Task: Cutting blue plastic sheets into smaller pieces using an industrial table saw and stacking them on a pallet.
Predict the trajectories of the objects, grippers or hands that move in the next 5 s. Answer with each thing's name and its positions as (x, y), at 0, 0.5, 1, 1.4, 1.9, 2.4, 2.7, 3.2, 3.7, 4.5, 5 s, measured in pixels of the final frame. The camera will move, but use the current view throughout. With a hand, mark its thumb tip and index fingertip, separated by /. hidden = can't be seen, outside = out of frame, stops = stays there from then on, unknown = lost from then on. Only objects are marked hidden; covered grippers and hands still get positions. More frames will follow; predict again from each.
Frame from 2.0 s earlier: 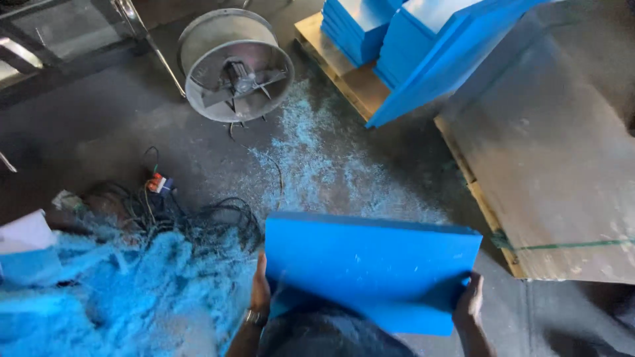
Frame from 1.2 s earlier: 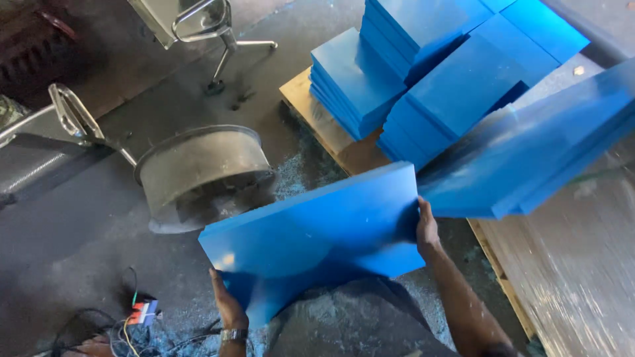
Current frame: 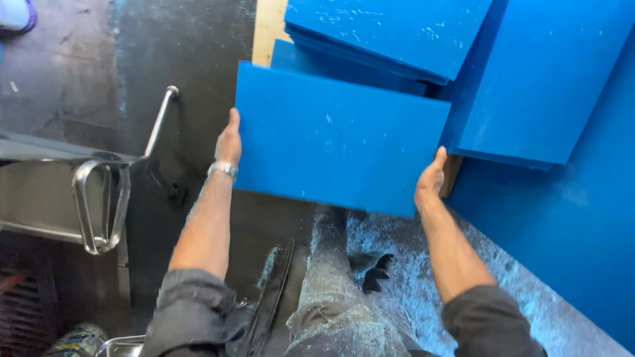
short blue plastic sheet: (337, 137) (342, 122) (342, 122) (342, 122) hidden hidden hidden hidden hidden hidden hidden
left hand: (233, 112)/(243, 120) (320, 203)/(310, 203) (400, 272)/(388, 266) (471, 335)/(453, 318) outside outside outside outside outside outside outside
right hand: (444, 151)/(421, 151) (436, 244)/(430, 250) (482, 337)/(470, 334) outside outside outside outside outside outside outside outside

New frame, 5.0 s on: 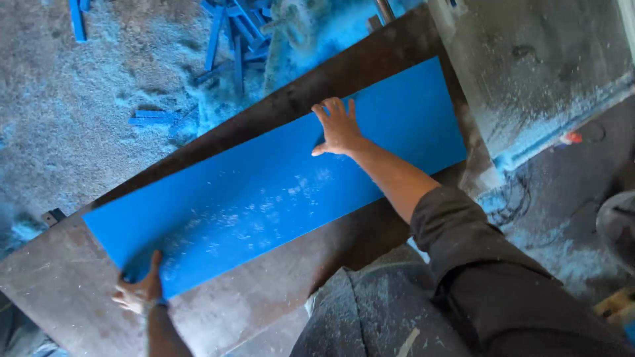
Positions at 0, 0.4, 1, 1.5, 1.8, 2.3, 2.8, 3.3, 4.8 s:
long blue plastic sheet: (283, 180) (379, 162) (453, 107) (395, 134) (450, 94) (477, 63) (492, 43) (498, 39) (516, 41)
left hand: (158, 257)/(120, 277) (244, 252)/(217, 276) (276, 226)/(244, 255) (274, 217)/(252, 237) (280, 203)/(261, 225) (313, 166)/(289, 190) (324, 148)/(299, 174) (325, 142)/(298, 167) (420, 158)/(398, 114)
right hand: (316, 158)/(316, 109) (405, 168)/(422, 137) (522, 10)/(522, 13) (545, 117)/(546, 144) (513, 95)/(515, 102) (538, 58)/(550, 66) (544, 44)/(562, 51) (546, 43)/(566, 54) (512, 90)/(521, 49)

